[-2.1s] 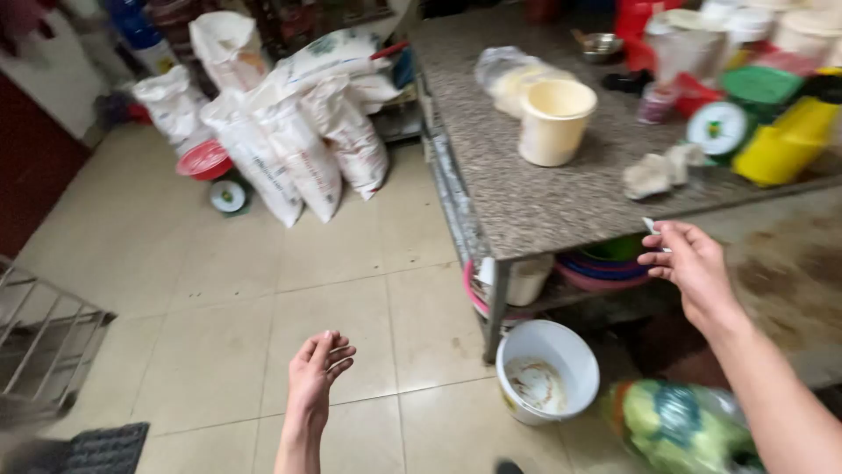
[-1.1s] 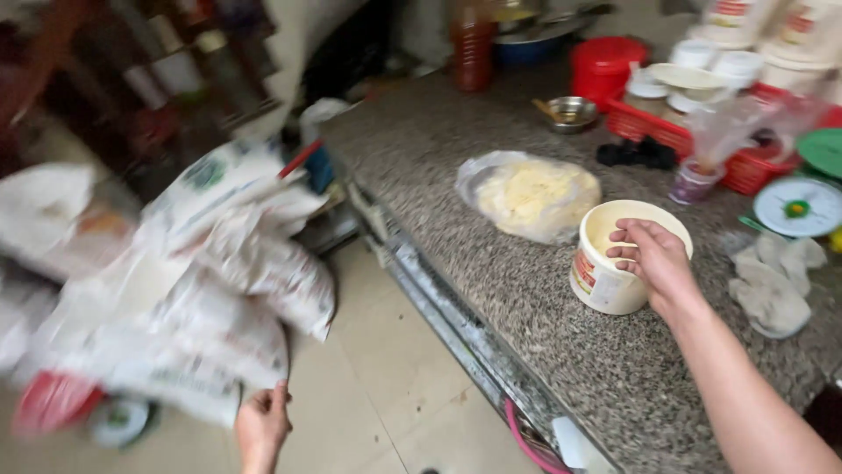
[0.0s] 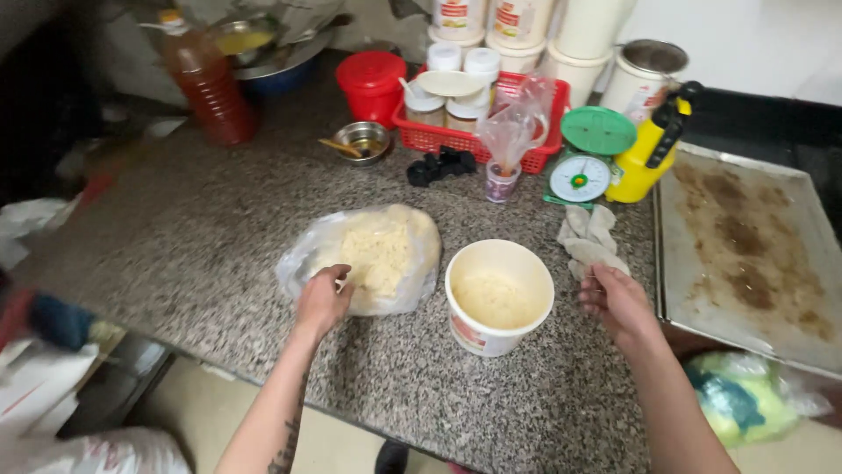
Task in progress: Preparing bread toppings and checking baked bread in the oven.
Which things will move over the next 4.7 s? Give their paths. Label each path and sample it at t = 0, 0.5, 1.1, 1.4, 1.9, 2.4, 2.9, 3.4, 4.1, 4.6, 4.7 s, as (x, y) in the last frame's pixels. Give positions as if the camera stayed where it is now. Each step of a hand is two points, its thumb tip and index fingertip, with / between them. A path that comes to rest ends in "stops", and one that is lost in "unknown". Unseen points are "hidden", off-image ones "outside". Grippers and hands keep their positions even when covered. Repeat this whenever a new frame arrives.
small pale clump of shredded food topping: hidden hidden (382, 221) (402, 232) (538, 275) (539, 279) (539, 275) (546, 273) (538, 267) (541, 275) (541, 276)
left hand: (350, 285)/(346, 267) (367, 247)/(371, 240) (378, 219)/(386, 214) (398, 230)/(406, 225) (535, 272)/(544, 256) (536, 264)/(545, 260) (534, 267)/(532, 266) (532, 263)/(532, 264) (526, 258)/(527, 256) (528, 264)/(526, 262) (529, 265)/(527, 263)
right hand: (597, 267)/(586, 275) (604, 289)/(591, 294) (566, 319)/(590, 303) (566, 318)/(591, 302) (560, 270)/(537, 264) (549, 281)/(543, 278) (545, 275)/(542, 272) (549, 278)/(553, 262) (543, 273)/(539, 273) (534, 276)/(535, 275) (535, 275)/(536, 275)

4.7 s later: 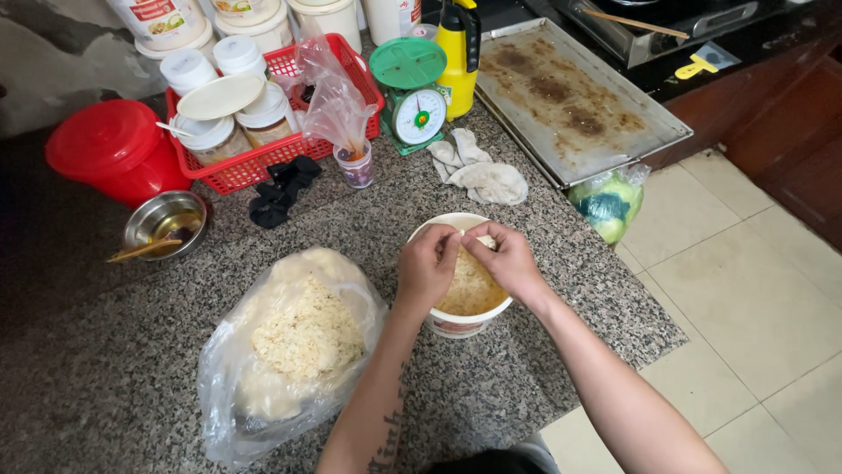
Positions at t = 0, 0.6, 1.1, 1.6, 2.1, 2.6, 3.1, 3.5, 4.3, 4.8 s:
small pale clump of shredded food topping: (472, 238) (480, 235) (478, 242) (488, 231) (477, 241) (476, 242) (481, 239) stops
right hand: (465, 240)/(463, 240) (480, 228)/(474, 233) (466, 243)/(465, 238) (487, 228)/(483, 231) (470, 238)/(471, 238) (471, 240)/(470, 240) (475, 237)/(475, 238) (472, 236)/(469, 239) (484, 233)/(470, 231) (476, 235)/(472, 237)

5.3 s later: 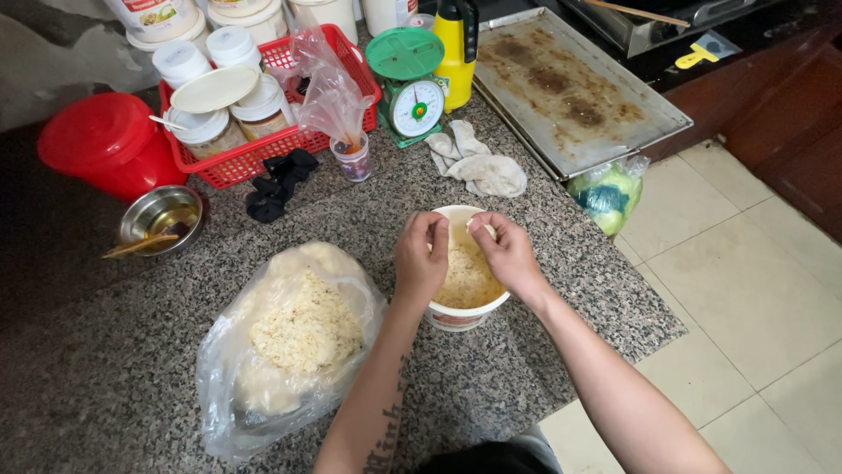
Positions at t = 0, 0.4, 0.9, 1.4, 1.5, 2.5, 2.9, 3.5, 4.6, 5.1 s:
left hand: (445, 222)/(442, 221) (446, 221)/(444, 225) (453, 228)/(447, 229) (449, 226)/(446, 227) (446, 223)/(444, 226) (452, 225)/(448, 230) (462, 230)/(456, 229) (449, 221)/(449, 220) (450, 223)/(446, 223) (459, 228)/(454, 222)
right hand: (470, 225)/(466, 228) (469, 227)/(465, 230) (467, 230)/(466, 229) (466, 228)/(466, 227) (471, 225)/(469, 224) (486, 213)/(466, 220) (472, 227)/(462, 208) (465, 228)/(461, 230) (469, 223)/(468, 224) (470, 224)/(465, 222)

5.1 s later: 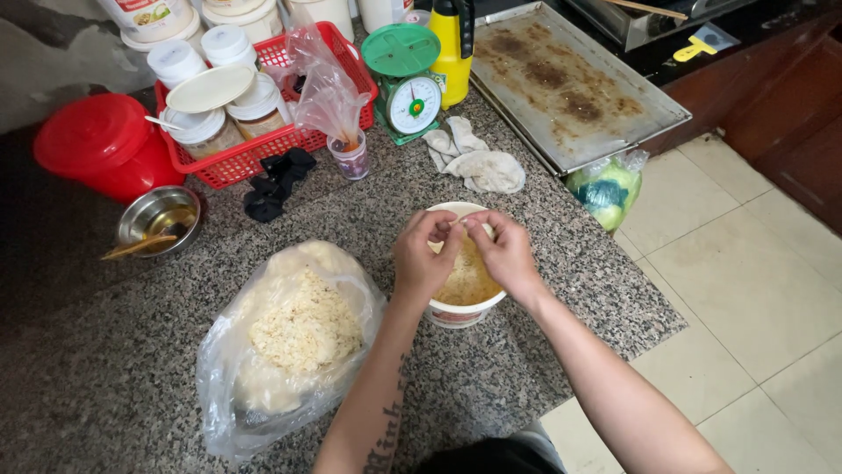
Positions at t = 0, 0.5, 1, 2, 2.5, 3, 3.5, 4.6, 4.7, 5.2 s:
left hand: (459, 228)/(454, 221) (447, 220)/(444, 226) (443, 219)/(440, 226) (444, 218)/(444, 219) (440, 219)/(439, 224) (444, 221)/(443, 224) (445, 222)/(443, 223) (454, 228)/(451, 228) (462, 230)/(456, 231) (462, 230)/(455, 231)

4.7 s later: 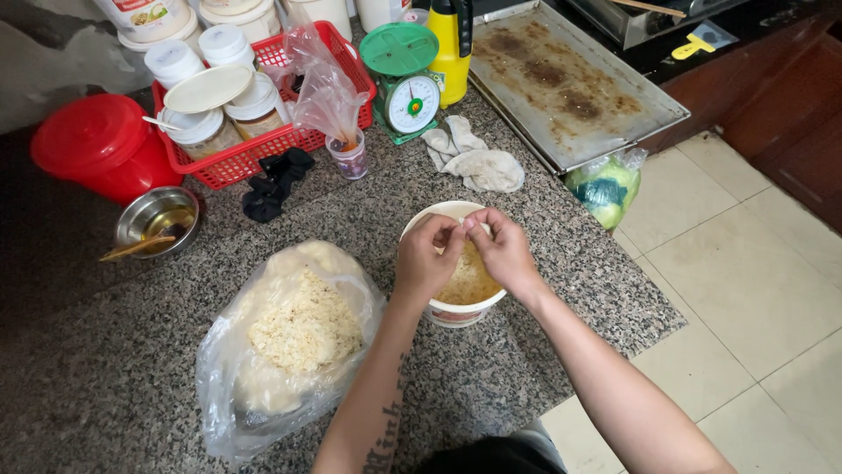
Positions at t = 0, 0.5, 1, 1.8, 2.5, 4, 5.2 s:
left hand: (462, 229)/(455, 230) (462, 229)/(454, 229) (460, 226)/(454, 225) (447, 220)/(447, 222) (469, 229)/(460, 220) (451, 224)/(446, 225) (458, 226)/(451, 228)
right hand: (467, 223)/(465, 225) (470, 221)/(469, 225) (469, 221)/(466, 224) (473, 219)/(470, 225) (484, 210)/(465, 211) (469, 224)/(468, 224) (457, 232)/(457, 229)

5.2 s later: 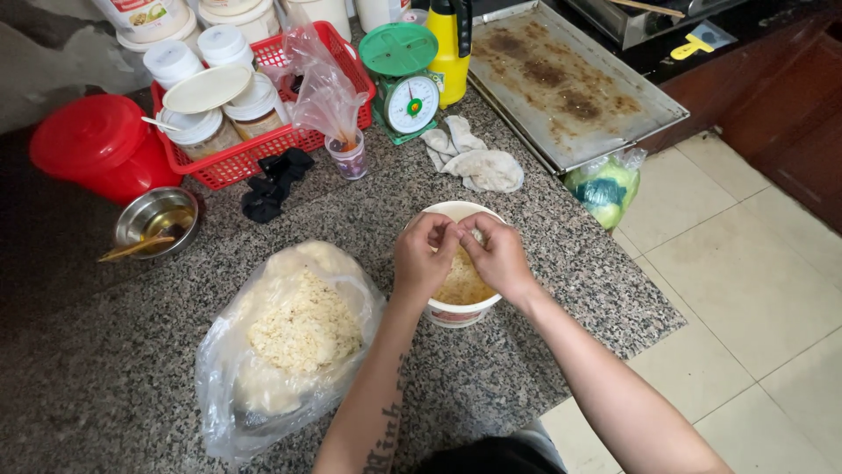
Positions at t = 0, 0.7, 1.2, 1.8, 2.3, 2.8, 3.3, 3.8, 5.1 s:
left hand: (457, 226)/(450, 228) (439, 216)/(439, 222) (462, 230)/(459, 216) (448, 220)/(447, 221) (445, 220)/(444, 215) (449, 219)/(447, 219) (449, 220)/(447, 220) (454, 226)/(454, 223) (439, 221)/(437, 221)
right hand: (456, 233)/(456, 229) (477, 218)/(469, 218) (471, 233)/(466, 196) (472, 227)/(462, 202) (472, 225)/(465, 201) (475, 225)/(466, 205) (470, 224)/(468, 224) (461, 228)/(460, 226) (471, 223)/(473, 221)

